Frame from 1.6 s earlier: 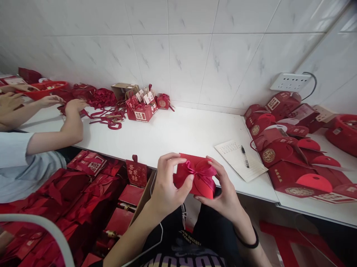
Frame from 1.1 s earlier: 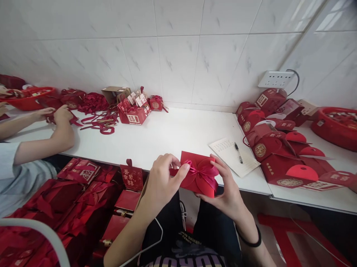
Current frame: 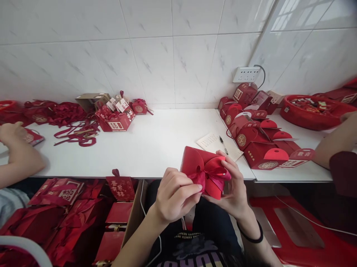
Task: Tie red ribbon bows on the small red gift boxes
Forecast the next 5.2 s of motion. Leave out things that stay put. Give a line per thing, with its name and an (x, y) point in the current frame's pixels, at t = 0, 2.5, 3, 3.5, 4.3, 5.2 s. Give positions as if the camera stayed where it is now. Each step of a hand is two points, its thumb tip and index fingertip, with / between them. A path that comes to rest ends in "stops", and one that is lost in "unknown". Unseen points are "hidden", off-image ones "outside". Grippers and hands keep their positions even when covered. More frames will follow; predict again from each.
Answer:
red gift box with bow: (203, 173) outside hidden hidden hidden hidden
lined paper notebook: (216, 145) (216, 145) (216, 145) (216, 145) (208, 152) (207, 160)
black and clear pen: (224, 145) hidden hidden (215, 160) (215, 165) (228, 168)

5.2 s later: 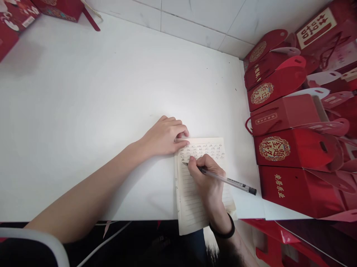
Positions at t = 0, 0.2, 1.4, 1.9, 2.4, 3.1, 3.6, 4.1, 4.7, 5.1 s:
lined paper notebook: (198, 185) (197, 185) (196, 191) (204, 206) stops
black and clear pen: (220, 178) (221, 178) (238, 188) (226, 183) (218, 174) (226, 189) (230, 169) (255, 187) stops
red gift box with handle: hidden hidden outside outside outside (141, 149) (147, 155) (147, 171) (151, 183) (150, 181)
red satin ribbon: hidden hidden hidden hidden hidden (79, 226) (102, 262) outside hidden outside
left hand: (185, 141)/(184, 140) (186, 141)/(185, 140) (186, 144)/(184, 140) (82, 80)/(61, 52) unknown
right hand: (193, 159)/(202, 175) (193, 160)/(202, 175) (222, 155)/(221, 164) (217, 172)/(212, 160) (221, 169)/(215, 159) (230, 180)/(231, 164) (243, 158)/(230, 140) (161, 222)/(161, 218) (138, 238)/(148, 233) (159, 197)/(160, 205)

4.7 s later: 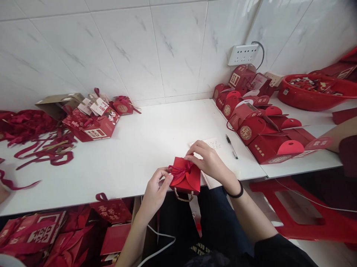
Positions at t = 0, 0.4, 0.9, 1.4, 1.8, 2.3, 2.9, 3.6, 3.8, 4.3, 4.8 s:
red gift box with handle: (186, 177) (185, 178) (184, 179) (178, 177) (178, 178) (177, 174) (179, 178) (183, 178) (184, 178) (180, 171) (180, 170)
red satin ribbon: (182, 172) (183, 172) (185, 172) (180, 174) (182, 183) (179, 186) (177, 178) (187, 178) (189, 175) (184, 165) (184, 165)
left hand: (171, 174)/(169, 181) (169, 179)/(169, 187) (162, 187)/(160, 195) (103, 180)/(107, 186) (131, 124)/(137, 133) (111, 127)/(115, 150) (174, 175)/(173, 177) (178, 169)/(176, 170) (181, 168)/(180, 170) (151, 155)/(157, 156) (140, 157)/(140, 170)
right hand: (186, 155)/(189, 159) (190, 158)/(192, 163) (192, 156)/(199, 164) (228, 141)/(238, 156) (227, 105)/(219, 129) (217, 152)/(221, 175) (183, 172)/(184, 177) (184, 167)/(187, 170) (185, 164)/(191, 174) (214, 146)/(216, 154) (237, 141)/(226, 149)

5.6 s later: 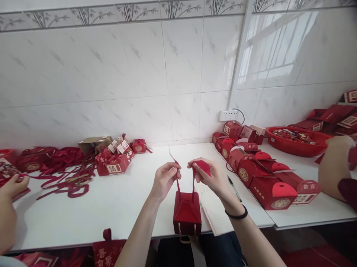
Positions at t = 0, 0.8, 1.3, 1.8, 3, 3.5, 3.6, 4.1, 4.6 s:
red satin ribbon: (186, 177) (180, 163) (183, 162) (180, 161) (183, 174) (183, 187) (183, 193) (186, 198) (186, 200)
left hand: (178, 169)/(179, 168) (170, 163)/(170, 157) (185, 167)/(186, 161) (178, 157)/(180, 157) (177, 173)/(179, 174) (154, 181)/(153, 181) (149, 187)/(148, 187) (160, 198)/(158, 188) (174, 198)/(168, 210)
right hand: (192, 163)/(189, 168) (191, 162)/(193, 169) (188, 162)/(191, 169) (186, 156)/(186, 161) (186, 172)/(180, 169) (218, 180)/(221, 176) (226, 185)/(229, 181) (213, 197)/(214, 195) (197, 192)/(200, 208)

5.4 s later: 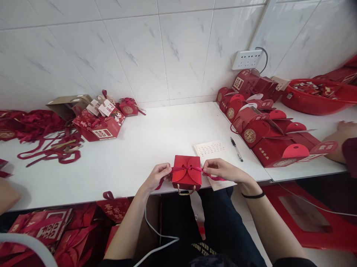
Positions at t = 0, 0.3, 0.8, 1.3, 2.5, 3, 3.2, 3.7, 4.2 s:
left hand: (173, 168)/(166, 176) (171, 168)/(165, 177) (171, 169)/(164, 177) (173, 166)/(168, 172) (186, 158)/(188, 164) (181, 162)/(183, 163) (181, 168)/(186, 169) (184, 162)/(189, 167) (183, 161)/(188, 170)
right hand: (202, 170)/(206, 175) (203, 172)/(209, 180) (207, 171)/(212, 177) (193, 165)/(189, 167) (187, 165)/(184, 163) (187, 163)/(190, 161) (187, 163)/(188, 162) (190, 161)/(189, 162) (192, 162)/(190, 164)

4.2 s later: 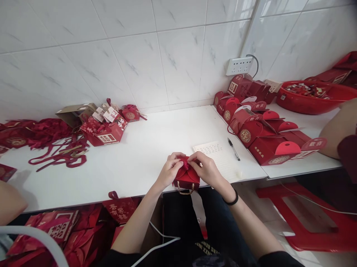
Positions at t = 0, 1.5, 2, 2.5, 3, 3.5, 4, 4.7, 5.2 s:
red gift box with handle: (186, 174) (189, 173) (188, 172) (188, 172) (190, 173) (190, 175) (190, 176) (193, 176) (193, 178)
left hand: (182, 161)/(187, 169) (179, 168)/(181, 167) (178, 170)/(178, 171) (175, 168)/(175, 171) (177, 170)/(179, 171) (177, 173)/(181, 173) (178, 173)/(183, 169) (187, 170)/(190, 170) (187, 170)/(190, 171)
right hand: (190, 161)/(189, 163) (203, 167)/(206, 177) (193, 171)/(199, 181) (196, 170)/(204, 178) (186, 160)/(190, 162) (177, 160)/(176, 160) (173, 163)/(178, 165) (180, 158)/(179, 163) (176, 154)/(180, 159)

